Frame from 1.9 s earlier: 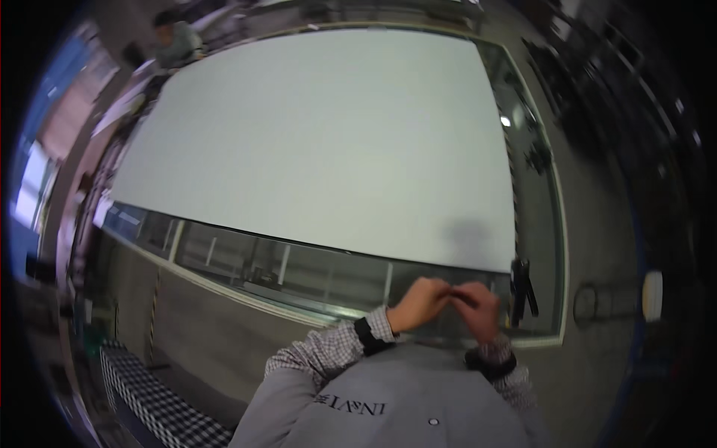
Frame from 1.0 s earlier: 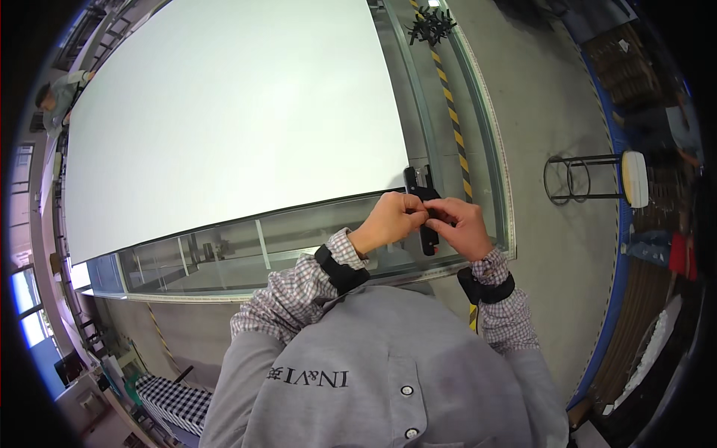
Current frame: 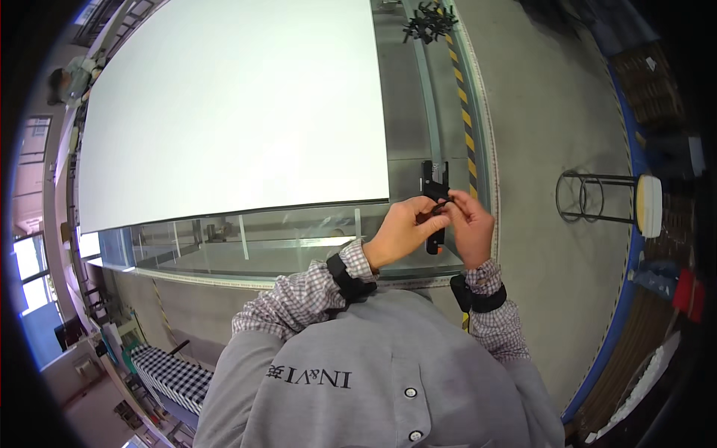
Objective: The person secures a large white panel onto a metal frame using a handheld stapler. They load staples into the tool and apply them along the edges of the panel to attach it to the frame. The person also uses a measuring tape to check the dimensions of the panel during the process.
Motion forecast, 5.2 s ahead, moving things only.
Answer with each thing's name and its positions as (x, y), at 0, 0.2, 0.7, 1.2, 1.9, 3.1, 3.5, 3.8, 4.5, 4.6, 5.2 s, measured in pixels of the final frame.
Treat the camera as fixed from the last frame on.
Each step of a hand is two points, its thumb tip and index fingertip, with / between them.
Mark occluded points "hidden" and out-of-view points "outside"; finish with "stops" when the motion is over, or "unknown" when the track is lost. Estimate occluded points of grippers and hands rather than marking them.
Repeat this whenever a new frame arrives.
small black plastic insert: (441, 204) (422, 202) (395, 214) (396, 193) (390, 199) (387, 196) (387, 200) (383, 200) (382, 198) (384, 197) (397, 212)
large white sheet panel: (233, 110) (233, 110) (233, 110) (233, 110) (232, 122) (219, 123) (230, 119) (234, 117) (237, 120) (239, 124) (245, 127)
left hand: (437, 213)/(435, 210) (419, 209)/(415, 217) (379, 216)/(382, 224) (365, 201)/(383, 209) (371, 200)/(382, 201) (383, 202)/(388, 203) (381, 202)/(384, 207) (376, 203)/(377, 209) (367, 197)/(380, 209) (366, 197)/(383, 211) (380, 211)/(389, 225)
right hand: (451, 204)/(450, 192) (429, 210)/(427, 198) (408, 211)/(404, 205) (412, 189)/(406, 190) (400, 196)/(398, 199) (393, 189)/(391, 198) (391, 197)/(389, 202) (391, 196)/(388, 203) (391, 196)/(388, 202) (393, 195)/(390, 201) (404, 212)/(401, 219)

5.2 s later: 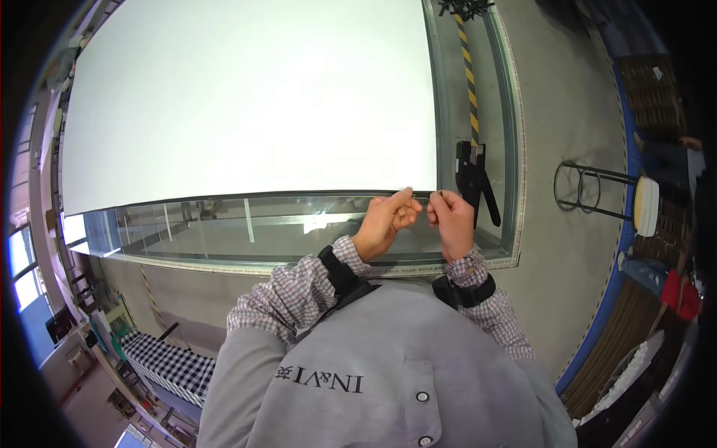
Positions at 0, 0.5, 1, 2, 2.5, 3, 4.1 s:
black handheld stapler: (473, 180) (473, 180) (473, 180) (473, 180) (473, 180) (466, 184) (435, 222)
large white sheet panel: (252, 92) (254, 84) (254, 87) (248, 87) (247, 92) (248, 90) (235, 104)
left hand: (408, 191)/(417, 207) (413, 188)/(418, 200) (411, 185)/(413, 193) (413, 185)/(413, 193) (415, 186)/(415, 193) (412, 183)/(411, 192) (423, 186)/(421, 193)
right hand: (434, 194)/(429, 200) (431, 183)/(427, 190) (426, 181)/(425, 188) (425, 179)/(425, 188) (425, 179)/(426, 187) (449, 195)/(473, 173) (422, 251)/(430, 230)

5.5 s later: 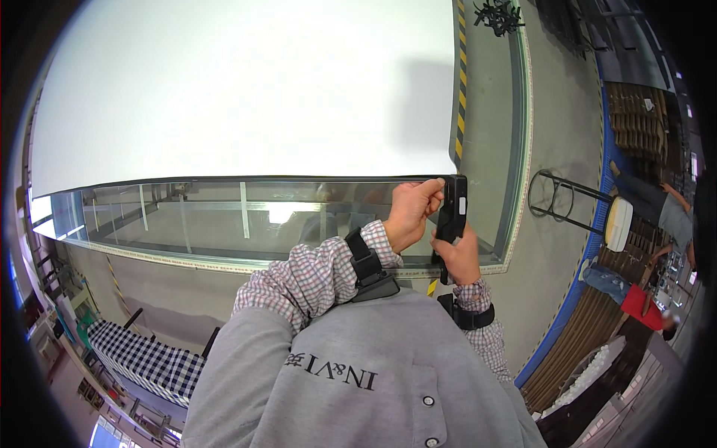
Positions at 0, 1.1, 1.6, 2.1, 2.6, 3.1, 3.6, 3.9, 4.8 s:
black handheld stapler: (451, 215) (446, 217) (445, 216) (492, 175) (489, 119) (500, 108) stops
small black plastic insert: hidden hidden hidden (412, 66) (408, 72) (437, 181) stops
large white sheet panel: (247, 81) (248, 82) (249, 74) (225, 48) (230, 16) (228, 3) (211, 7) stops
left hand: (441, 184)/(440, 195) (434, 182)/(434, 191) (434, 180)/(435, 189) (364, 99)/(408, 109) (360, 105)/(401, 118) (387, 164)/(401, 183) (418, 229)/(416, 234) (440, 295)/(433, 296) (406, 384)/(405, 380)
right hand: (437, 240)/(442, 229) (432, 245)/(435, 229) (429, 238)/(434, 232) (478, 195)/(508, 173) (479, 139)/(506, 116) (481, 187)/(489, 175) (455, 318)/(459, 317) (416, 364)/(418, 363) (343, 410)/(343, 414)

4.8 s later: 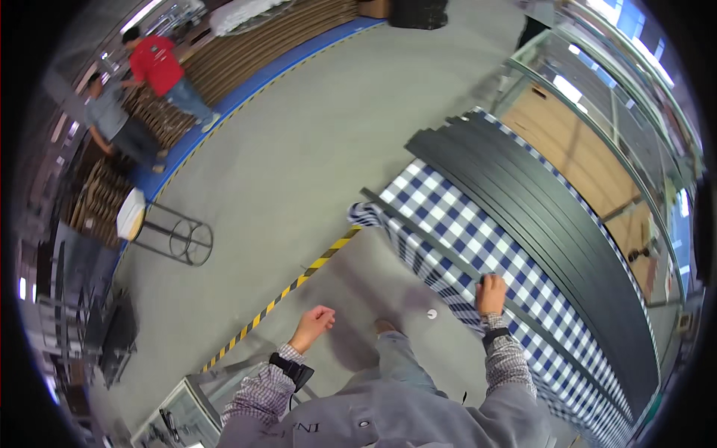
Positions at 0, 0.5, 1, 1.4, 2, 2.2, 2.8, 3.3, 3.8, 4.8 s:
long dark gray rail: (504, 300) (507, 372) (447, 357) (381, 413) (232, 404) (208, 397) (173, 355) (180, 381) (187, 403) (182, 395)
left hand: (332, 316)/(333, 316) (374, 302)/(381, 293) (316, 312)/(316, 308) outside/(263, 443) outside outside outside outside (228, 445)/outside (222, 443)/(229, 445)
right hand: (477, 285)/(484, 277) (474, 359)/(477, 349) (598, 351)/(600, 344) (566, 230)/(566, 223) (227, 372)/(220, 376) (206, 380)/(201, 382) (171, 325)/(169, 328) (169, 387)/(168, 388) (210, 437)/(208, 434) (212, 441)/(212, 439)

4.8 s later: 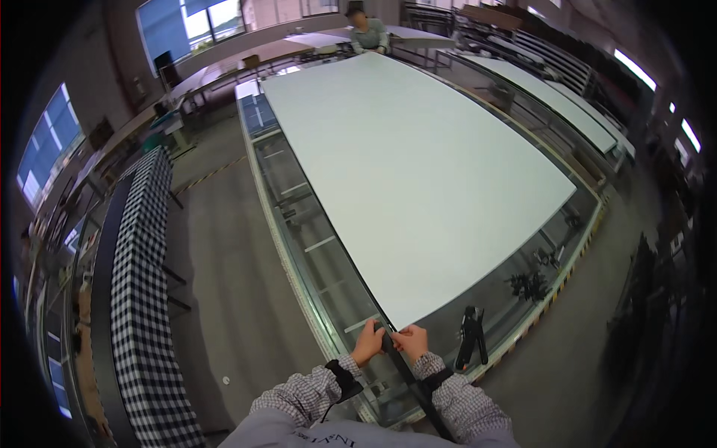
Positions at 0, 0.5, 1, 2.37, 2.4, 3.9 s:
long dark gray rail: (423, 401) (443, 441) (398, 413) (430, 416) (430, 416) hidden
left hand: (384, 329)/(381, 323) (355, 308)/(352, 302) (336, 298)/(338, 303) (351, 313)/(354, 315) (348, 310)/(351, 310) (584, 238)/(580, 235)
right hand: (393, 333)/(397, 334) outside/(451, 446) outside (391, 379)/(403, 371) (400, 394)/(412, 385) (616, 219)/(614, 219)

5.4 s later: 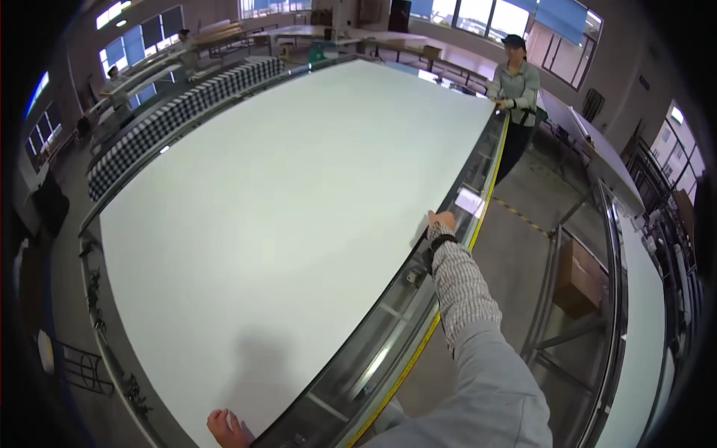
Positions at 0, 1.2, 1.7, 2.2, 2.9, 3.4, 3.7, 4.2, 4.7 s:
large white sheet panel: (280, 207) (293, 237) (298, 245) (298, 259) (300, 250) (308, 268) (312, 285) (307, 277) (302, 276)
left hand: (235, 417)/(228, 411) (342, 369)/(340, 352) (332, 355)/(327, 329) (338, 360)/(336, 332) (341, 370)/(344, 342) (291, 392)/(278, 363) (291, 418)/(280, 390) (288, 420)/(275, 391) (287, 422)/(277, 392)
right hand: (437, 214)/(442, 224) (436, 218)/(441, 221) (443, 202)/(448, 221) (454, 200)/(463, 211) (458, 192)/(462, 204) (467, 196)/(474, 208) (470, 197)/(478, 207) (466, 195)/(475, 208) (464, 202)/(474, 213)

